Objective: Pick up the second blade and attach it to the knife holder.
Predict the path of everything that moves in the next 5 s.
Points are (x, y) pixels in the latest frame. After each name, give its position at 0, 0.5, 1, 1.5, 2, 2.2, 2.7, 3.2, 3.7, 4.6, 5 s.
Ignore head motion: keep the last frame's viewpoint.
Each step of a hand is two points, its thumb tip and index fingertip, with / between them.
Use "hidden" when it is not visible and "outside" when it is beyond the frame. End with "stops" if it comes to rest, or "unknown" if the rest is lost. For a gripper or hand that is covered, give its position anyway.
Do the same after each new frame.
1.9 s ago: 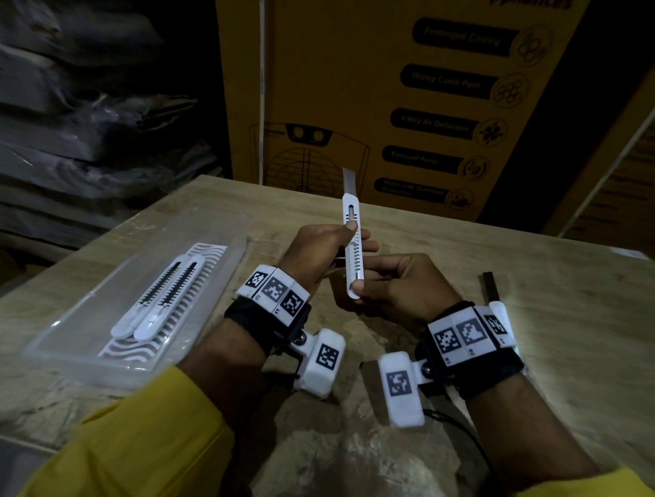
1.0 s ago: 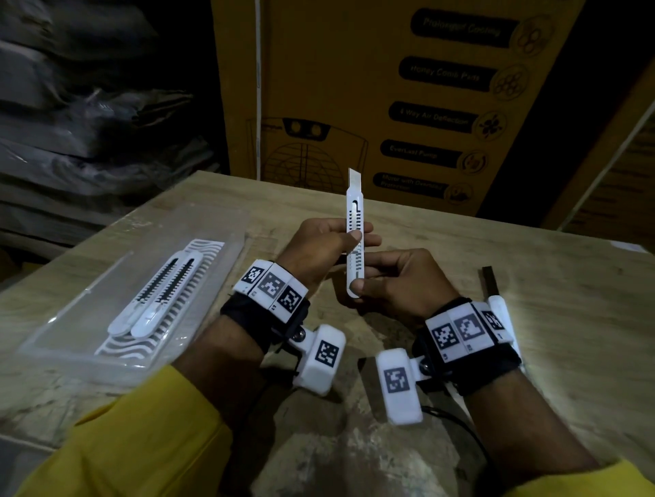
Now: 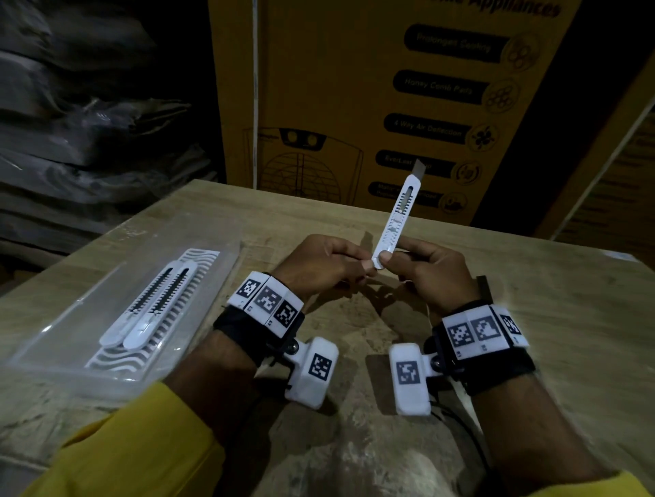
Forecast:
white utility knife: (397, 219) (406, 237) (411, 242) (408, 243) (406, 240) (405, 240) (401, 239) (403, 240) (403, 233) (218, 260) (177, 273)
left hand: (369, 267)/(370, 262) (376, 283)/(374, 278) (382, 288)/(381, 284) (379, 286)/(377, 282) (377, 284)/(375, 281) (377, 283)/(374, 281) (373, 278)/(372, 278) (371, 278)/(369, 278) (373, 270)/(373, 269) (66, 296)/(75, 269) (54, 329)/(77, 275)
right hand: (384, 255)/(389, 236) (411, 226)/(395, 235) (412, 233)/(399, 238) (402, 243)/(397, 235) (396, 249)/(395, 231) (395, 250)/(395, 231) (395, 241)/(387, 246) (387, 255)/(385, 248) (401, 234)/(388, 240) (218, 255)/(220, 266) (160, 286)/(199, 243)

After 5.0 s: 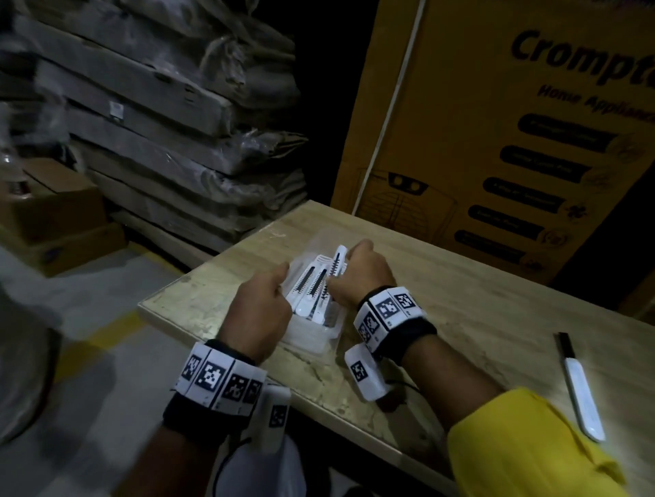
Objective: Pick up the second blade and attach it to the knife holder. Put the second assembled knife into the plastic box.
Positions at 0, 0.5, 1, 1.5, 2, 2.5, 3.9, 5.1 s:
white utility knife: (335, 272) (323, 294) (323, 298) (322, 296) (328, 295) stops
white utility knife: (581, 391) (581, 391) (581, 391) (581, 391) (581, 391) (571, 372) (475, 279) (469, 282)
left hand: (274, 290)/(283, 258) (277, 290)/(289, 262) (273, 293)/(284, 257) (273, 290)/(281, 255) (301, 253)/(299, 226) (465, 264)/(473, 246) (477, 261)/(485, 263) (480, 273)/(490, 261)
right hand: (330, 278)/(355, 253) (327, 285)/(335, 280) (329, 283)/(336, 277) (331, 282)/(337, 279) (397, 259)/(390, 254) (569, 391)/(563, 373) (487, 305)/(498, 289) (474, 317)/(466, 306)

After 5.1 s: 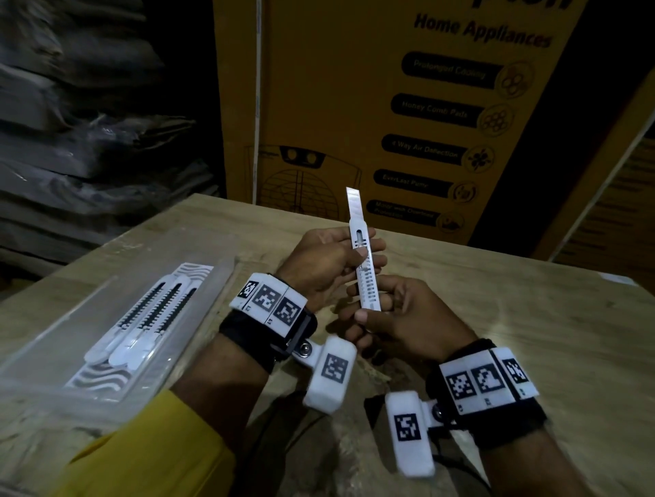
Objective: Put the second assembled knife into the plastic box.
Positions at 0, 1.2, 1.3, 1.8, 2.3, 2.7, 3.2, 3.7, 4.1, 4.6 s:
white utility knife: (364, 262) (362, 253) (364, 251) (363, 249) (364, 240) (364, 239) stops
left hand: (362, 253)/(375, 235) (361, 251)/(377, 238) (364, 254)/(380, 237) (362, 245)/(378, 239) (364, 239)/(380, 240) (368, 251)/(380, 238) (366, 246)/(375, 233) (368, 246)/(378, 226) (365, 245)/(375, 234) (367, 251)/(380, 240)
right hand: (358, 311)/(351, 297) (359, 305)/(348, 306) (361, 303)/(350, 304) (360, 297)/(349, 303) (364, 293)/(351, 295) (366, 292)/(353, 294) (371, 279)/(360, 284) (372, 278)/(363, 281) (369, 278)/(360, 284) (368, 279)/(358, 284)

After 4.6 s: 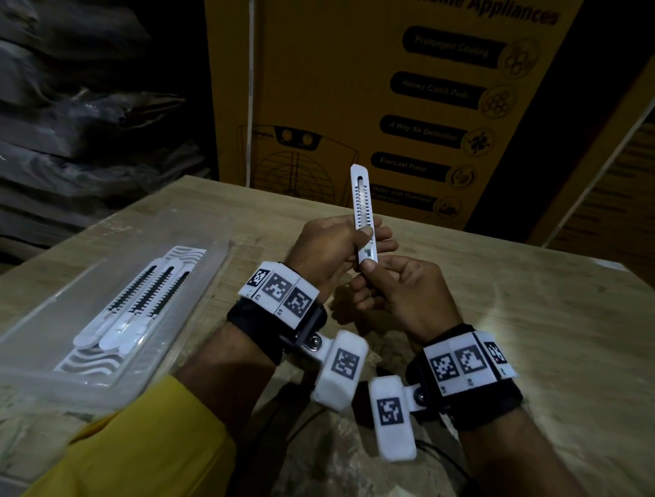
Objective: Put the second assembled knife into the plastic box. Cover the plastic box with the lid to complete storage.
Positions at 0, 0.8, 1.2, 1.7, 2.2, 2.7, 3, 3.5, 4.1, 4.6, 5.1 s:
white utility knife: (158, 305) (158, 305) (158, 305) (158, 305) (158, 305) (158, 305) (158, 305) (158, 305) (158, 305) (158, 305) (120, 292)
white utility knife: (363, 215) (370, 214) (370, 212) (370, 210) (375, 219) (416, 254) (406, 252) (308, 277) (162, 287) (179, 304) (149, 293)
clear plastic box: (120, 309) (120, 309) (120, 309) (120, 309) (120, 309) (120, 309) (120, 309) (120, 309) (120, 309) (120, 309) (79, 306)
left hand: (366, 234)/(379, 223) (371, 227)/(383, 228) (371, 233)/(385, 228) (371, 229)/(384, 225) (375, 227)/(385, 228) (406, 271)/(414, 270) (355, 202)/(366, 184) (19, 203)/(36, 185) (21, 347)/(58, 279) (10, 345)/(47, 274) outside
right hand: (367, 263)/(356, 268) (371, 256)/(360, 261) (372, 258)/(361, 264) (375, 253)/(365, 260) (429, 222)/(415, 246) (430, 231)/(420, 243) (423, 238)/(418, 245) (324, 250)/(340, 229) (149, 266)/(167, 226) (170, 263)/(196, 246) (162, 315)/(182, 311)

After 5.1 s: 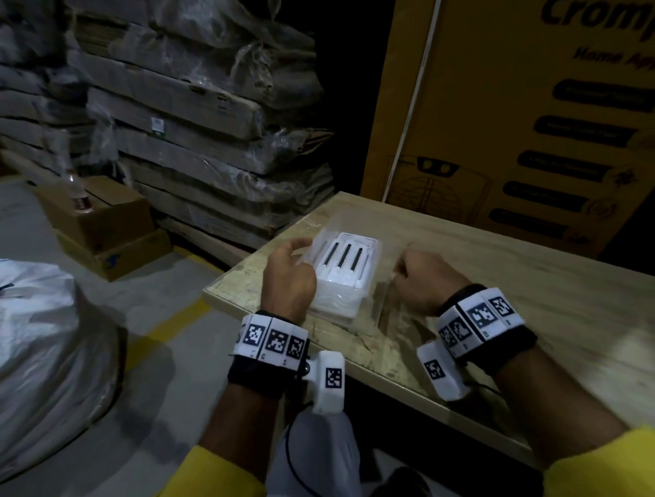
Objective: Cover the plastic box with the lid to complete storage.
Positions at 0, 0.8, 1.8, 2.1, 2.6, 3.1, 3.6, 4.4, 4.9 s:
white utility knife: (348, 261) (321, 253) hidden hidden hidden hidden hidden hidden hidden
white utility knife: (362, 265) (335, 256) hidden hidden hidden hidden hidden hidden hidden
clear plastic box: (343, 263) (313, 257) (388, 304) stops
clear plastic lid: (366, 292) (395, 290) (440, 225) (402, 263) (392, 265) (384, 282) (385, 283) (382, 286) (379, 287)
left hand: (304, 268)/(312, 242) (268, 249)/(261, 229) (331, 255)/(335, 254) (327, 243)/(323, 242) (350, 261)/(307, 229) (380, 314)/(312, 255) (379, 299)/(330, 262) (374, 300)/(329, 265) (375, 302)/(330, 264)
right hand: (391, 276)/(397, 277) (425, 312)/(419, 305) (541, 245)/(532, 241) (495, 270)/(488, 273) (476, 258)/(474, 285) (466, 262)/(469, 277) (470, 269)/(459, 259) (434, 269)/(437, 248) (429, 259)/(434, 242)

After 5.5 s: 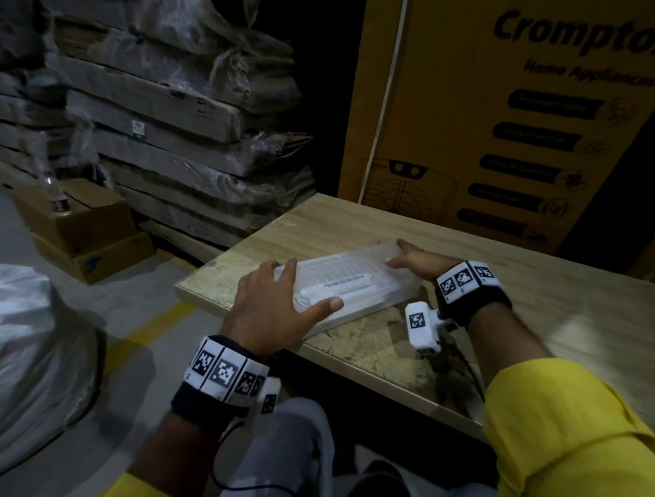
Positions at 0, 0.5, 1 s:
clear plastic box: (347, 292) (316, 263) (298, 251)
clear plastic lid: (345, 279) (314, 255) (297, 243)
left hand: (340, 298)/(295, 259) (323, 284)/(260, 251) (319, 263)/(243, 234)
right hand: (380, 262)/(398, 241) (389, 254)/(416, 237) (406, 243)/(422, 231)

